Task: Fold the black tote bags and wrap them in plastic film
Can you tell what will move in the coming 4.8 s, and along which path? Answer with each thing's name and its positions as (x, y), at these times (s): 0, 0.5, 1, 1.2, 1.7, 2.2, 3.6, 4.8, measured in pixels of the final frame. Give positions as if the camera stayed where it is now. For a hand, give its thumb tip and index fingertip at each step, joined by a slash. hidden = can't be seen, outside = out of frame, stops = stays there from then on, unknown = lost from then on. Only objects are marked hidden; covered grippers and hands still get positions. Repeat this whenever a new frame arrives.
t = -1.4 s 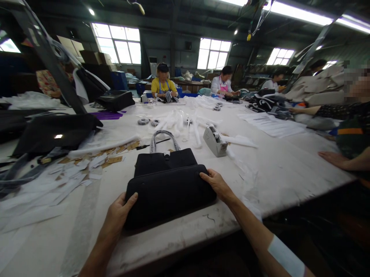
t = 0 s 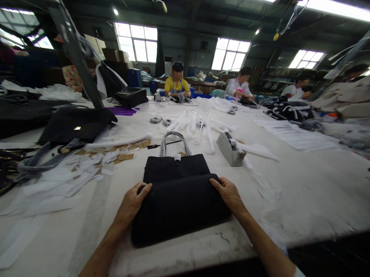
left hand: (152, 184)/(149, 193) (163, 180)/(164, 175) (182, 182)/(177, 176) (163, 183)/(158, 186) (160, 179)/(151, 190) (175, 180)/(170, 184) (156, 177)/(156, 170) (157, 169)/(158, 170)
right hand: (211, 180)/(218, 189) (211, 179)/(218, 188) (212, 179)/(218, 189) (211, 180)/(216, 188) (212, 179)/(215, 188) (211, 180)/(214, 188) (209, 167)/(202, 170) (220, 202)/(220, 182)

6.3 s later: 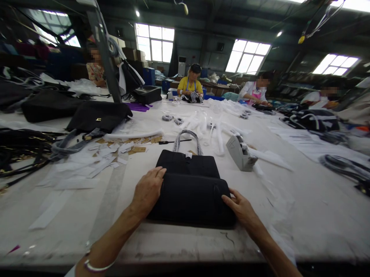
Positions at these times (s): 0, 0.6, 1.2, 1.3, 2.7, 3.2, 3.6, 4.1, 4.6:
black tote bag: (188, 190) (187, 188) (184, 190) (184, 189) (189, 181) (192, 178) (190, 171) (190, 189) (190, 189)
white foam roll with film strip: (220, 142) (220, 142) (220, 142) (220, 142) (220, 142) (220, 142) (220, 136) (182, 156) (183, 164)
left hand: (162, 180)/(166, 171) (179, 174)/(177, 175) (191, 176)/(184, 177) (192, 177)/(185, 177) (178, 178)/(186, 176) (191, 176)/(185, 178) (189, 172)/(184, 176) (178, 160)/(181, 156) (169, 155)/(172, 157)
right hand: (222, 195)/(221, 189) (198, 180)/(197, 173) (195, 179)/(197, 173) (196, 179)/(198, 174) (354, 265)/(346, 262) (233, 158)/(229, 155) (219, 145)/(218, 148) (210, 169)/(200, 168) (237, 190)/(235, 180)

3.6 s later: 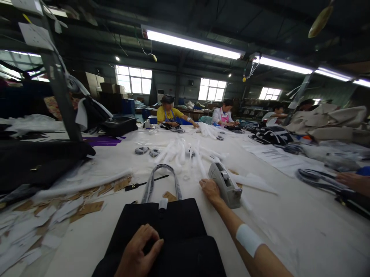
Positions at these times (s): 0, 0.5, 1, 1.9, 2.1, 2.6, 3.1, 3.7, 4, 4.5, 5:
black tote bag: (161, 242) outside stops
white foam roll with film strip: (201, 166) (152, 211) (154, 224) (150, 222) (148, 217) (146, 218) (145, 219) (142, 218) (142, 218) (143, 218) (139, 219)
left hand: (163, 238)/(157, 246) (141, 227)/(151, 212) (127, 222)/(134, 220) (134, 217)/(135, 216) (134, 218)/(133, 216) (138, 218)/(134, 219) stops
right hand: (200, 179)/(201, 182) (188, 234)/(174, 234) (229, 259)/(225, 237) (187, 242)/(188, 231) (185, 228)/(188, 222) (192, 213)/(190, 212) (218, 208)/(218, 206) (239, 206)/(243, 208) (243, 205)/(242, 212) (240, 222)/(244, 210) (208, 219)/(210, 221)

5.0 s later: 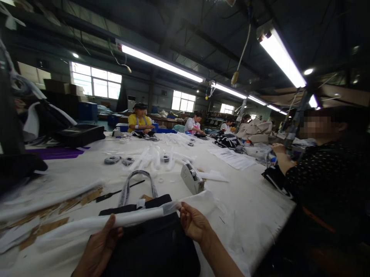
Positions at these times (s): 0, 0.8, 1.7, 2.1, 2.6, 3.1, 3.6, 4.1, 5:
white foam roll with film strip: (119, 221) (123, 220) (128, 220) (139, 206) (146, 197) (138, 209) (137, 219) (133, 225) (131, 231)
left hand: (119, 219)/(116, 220) (120, 215)/(118, 220) (128, 220)/(127, 221) (62, 236)/(73, 225) (49, 243)/(90, 213) (100, 225)/(102, 214) (71, 229)/(81, 220) (37, 247)/(52, 238) outside
right hand: (181, 204)/(182, 205) (208, 191)/(210, 193) (157, 208)/(156, 205) (167, 203)/(166, 202) (176, 203)/(173, 196) (164, 205)/(165, 204) (158, 210)/(160, 211) stops

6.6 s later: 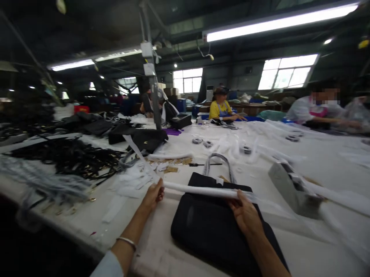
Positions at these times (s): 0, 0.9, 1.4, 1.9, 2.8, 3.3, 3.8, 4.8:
black tote bag: (215, 223) (215, 223) (215, 223) (215, 223) (215, 223) (215, 223) (215, 223) (223, 223)
white foam roll with film strip: (202, 191) (208, 190) (206, 191) (206, 192) (204, 192) (202, 192) (212, 192) (222, 201)
left hand: (165, 179)/(161, 187) (168, 176)/(165, 181) (144, 173)/(143, 177) (127, 175)/(129, 178) (125, 180)/(129, 180) (119, 174)/(110, 168) (205, 196)/(209, 189) (211, 203)/(211, 195)
right hand: (238, 190)/(238, 190) (240, 190)/(238, 191) (237, 191)/(237, 192) (236, 190)/(236, 191) (237, 191)/(238, 192) (236, 190)/(238, 191) (239, 188)/(240, 190) (269, 212)/(267, 223)

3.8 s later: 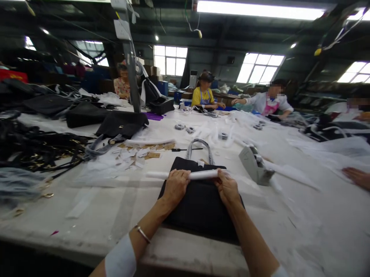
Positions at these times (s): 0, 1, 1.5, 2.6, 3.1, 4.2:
black tote bag: (199, 202) (203, 202) (199, 204) (202, 200) (203, 201) (187, 193)
white foam roll with film strip: (194, 175) (202, 183) (168, 174) (200, 183) (200, 184) (149, 173)
left hand: (187, 180)/(190, 173) (192, 186)/(193, 178) (193, 187)/(191, 184) (181, 179)/(175, 178) (180, 177)/(175, 179) (191, 186)/(180, 182)
right hand: (219, 170)/(219, 172) (239, 188)/(236, 196) (213, 193)/(214, 188) (226, 187)/(227, 191) (226, 188)/(226, 190) unknown

